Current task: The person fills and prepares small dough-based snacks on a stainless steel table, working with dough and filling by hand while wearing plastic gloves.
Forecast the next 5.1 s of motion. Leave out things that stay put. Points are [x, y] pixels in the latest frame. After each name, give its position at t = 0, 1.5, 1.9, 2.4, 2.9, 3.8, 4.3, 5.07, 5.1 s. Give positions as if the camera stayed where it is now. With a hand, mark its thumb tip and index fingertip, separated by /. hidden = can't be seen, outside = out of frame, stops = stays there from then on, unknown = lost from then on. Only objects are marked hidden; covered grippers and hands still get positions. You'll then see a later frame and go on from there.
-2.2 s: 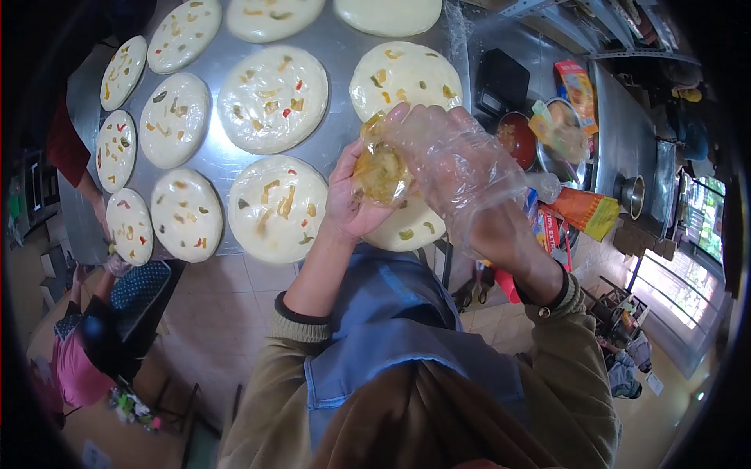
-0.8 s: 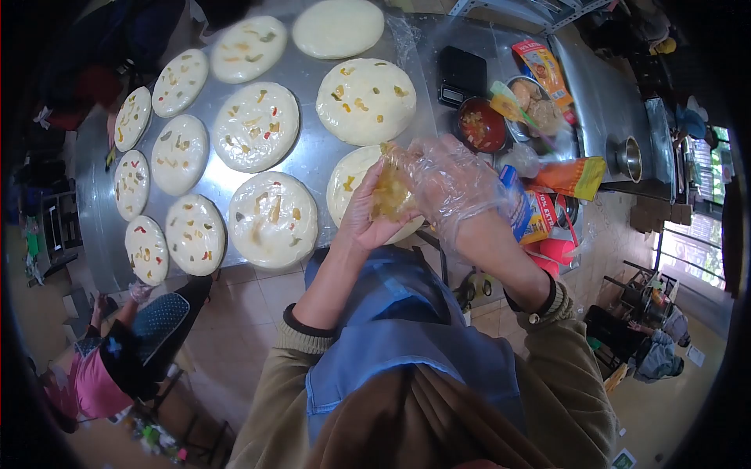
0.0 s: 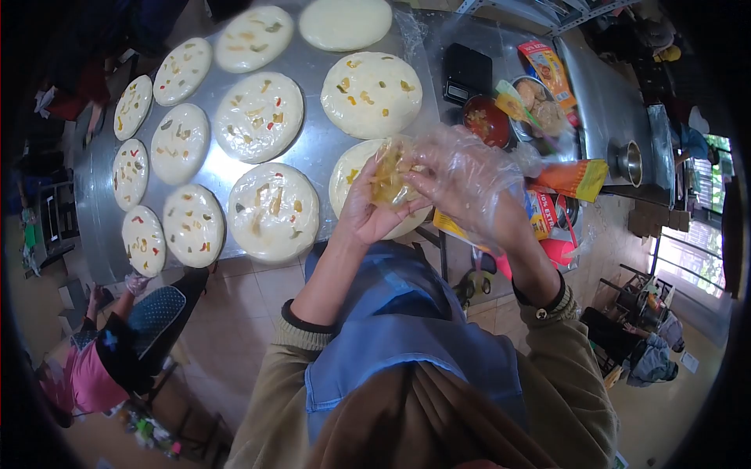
small plastic bag of yellow pepper slices: [393, 176] [335, 126] [331, 122] [311, 148] [306, 148] [327, 136] [346, 139] [355, 146] [358, 148]
left hand: [375, 154]/[402, 144] [309, 103]/[337, 88] [303, 100]/[328, 85] [289, 122]/[306, 107] [283, 120]/[301, 105] [300, 108]/[324, 91] [318, 109]/[345, 95] [337, 126]/[363, 116] [340, 129]/[367, 120]
right hand: [418, 177]/[416, 162] [329, 108]/[336, 99] [327, 107]/[331, 98] [381, 77]/[383, 76] [396, 69]/[400, 65] [401, 68]/[400, 67] [357, 115]/[352, 108] [365, 176]/[364, 111] [369, 181]/[369, 112]

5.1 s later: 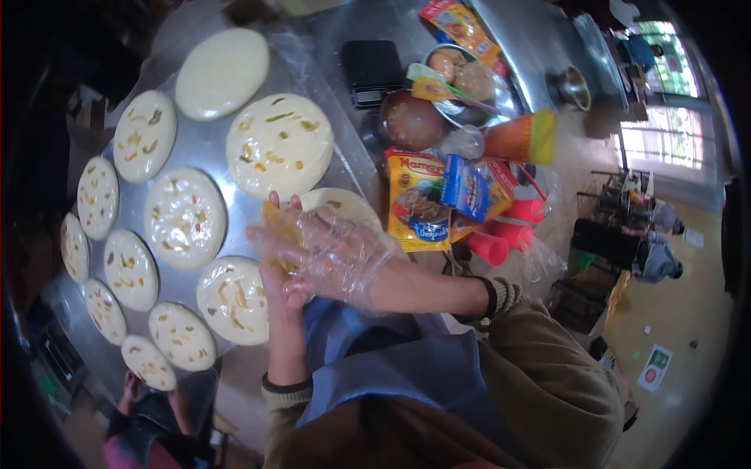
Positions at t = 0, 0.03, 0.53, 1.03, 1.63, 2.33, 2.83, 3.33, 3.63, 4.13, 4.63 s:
small plastic bag of yellow pepper slices: [282, 230] [286, 231] [367, 227] [404, 201] [433, 138] [412, 110] [406, 123] stops
left hand: [253, 231]/[274, 199] [258, 232]/[280, 201] [364, 216]/[372, 190] [411, 186]/[419, 168] [391, 171]/[397, 158] [298, 254]/[305, 231] [294, 250]/[301, 227] [284, 256]/[289, 232] [284, 255]/[290, 231] [290, 260]/[293, 236] [291, 353]/[293, 324]
right hand: [301, 291]/[267, 230] [307, 297]/[272, 232] [403, 251]/[406, 203] [444, 219]/[442, 202] [465, 154]/[461, 146] [421, 106]/[423, 103] [463, 81]/[459, 76] [460, 59]/[463, 50] [466, 54]/[463, 52] [477, 103]/[470, 87] [389, 307]/[385, 303]

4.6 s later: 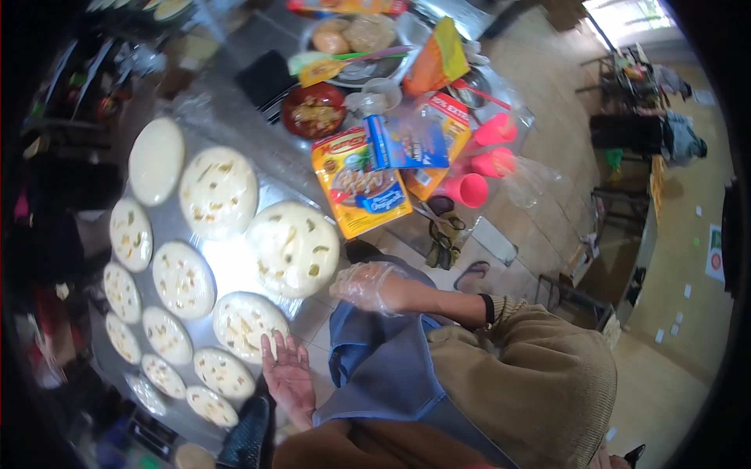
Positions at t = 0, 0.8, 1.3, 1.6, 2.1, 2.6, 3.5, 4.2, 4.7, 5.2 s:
left hand: [262, 361]/[262, 335] [353, 455]/[348, 444] [453, 373]/[454, 367] [439, 401]/[440, 394] [422, 459]/[421, 455] [440, 464]/[438, 459] outside outside outside outside
right hand: [343, 296]/[343, 292] [320, 386]/[315, 382] outside [333, 444]/[335, 436] [347, 453]/[345, 448] outside outside outside outside outside

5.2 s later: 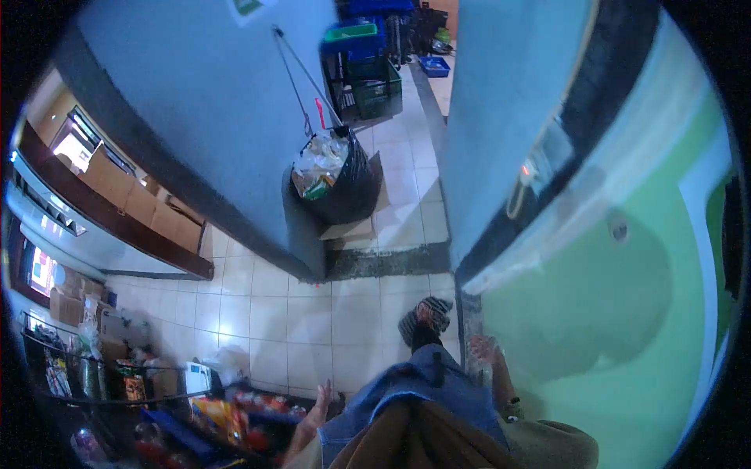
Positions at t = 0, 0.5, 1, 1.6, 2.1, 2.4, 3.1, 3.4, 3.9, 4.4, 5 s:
left hand: [327, 388]/[336, 376] [347, 283]/[355, 268] [363, 188]/[372, 176] [366, 120]/[373, 115] [390, 61]/[392, 73] [398, 39]/[401, 47] [390, 12]/[389, 13] [406, 23]/[404, 24] [428, 40]/[428, 43] [428, 52]/[428, 55] [426, 52]/[426, 55]
right hand: [482, 339]/[470, 335] [393, 168]/[389, 168] [420, 130]/[418, 133] [417, 62]/[416, 67] [458, 82]/[457, 85] [455, 48]/[455, 52] [457, 49]/[457, 53] [461, 52]/[462, 55] [458, 52]/[458, 54] [442, 62]/[442, 63] [431, 63]/[433, 64]

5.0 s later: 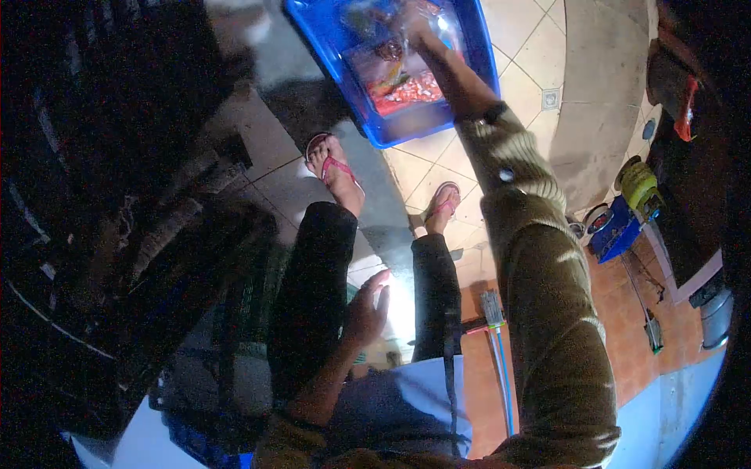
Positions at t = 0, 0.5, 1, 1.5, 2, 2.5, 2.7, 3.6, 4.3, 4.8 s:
small plastic bag of green pepper slices: [358, 18] [345, 35] [349, 36] [522, 130] hidden hidden hidden outside outside [400, 462]
right hand: [379, 11]/[383, 1] [327, 33]/[331, 19] [373, 50]/[370, 33] [581, 153]/[549, 128] unknown

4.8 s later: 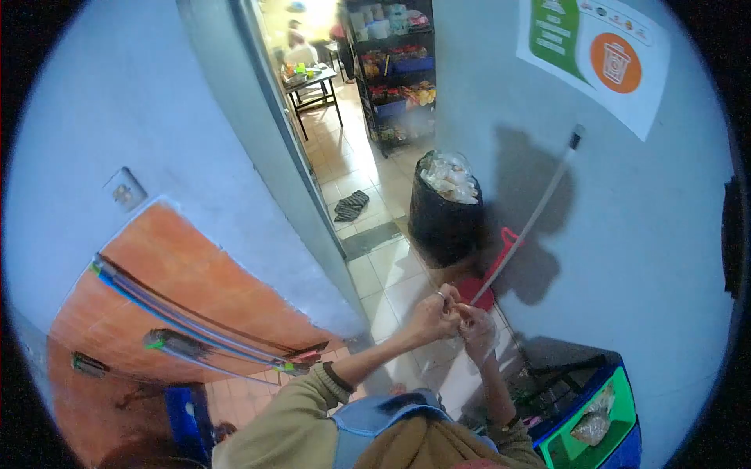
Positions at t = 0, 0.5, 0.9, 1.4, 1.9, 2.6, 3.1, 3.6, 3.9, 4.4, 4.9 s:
small plastic bag of green pepper slices: [452, 325] [415, 197] [389, 140] [371, 112] [352, 87] [331, 79] [326, 69] [333, 59] [339, 55] [347, 50] [355, 42]
left hand: [457, 311]/[454, 298] [413, 180]/[409, 183] [384, 134]/[379, 134] [371, 107]/[368, 110] [351, 84]/[349, 86] [329, 77]/[328, 78] [326, 67]/[326, 68] [332, 56]/[332, 57] [336, 51]/[337, 50] [345, 43]/[346, 45] [354, 40]/[355, 42]
right hand: [456, 320]/[459, 306] [418, 191]/[413, 184] [388, 138]/[385, 132] [372, 112]/[371, 108] [352, 87]/[352, 83] [331, 80]/[329, 78] [327, 66]/[327, 65] [334, 58]/[334, 60] [336, 55]/[336, 55] [350, 47]/[350, 49] [357, 39]/[357, 41]

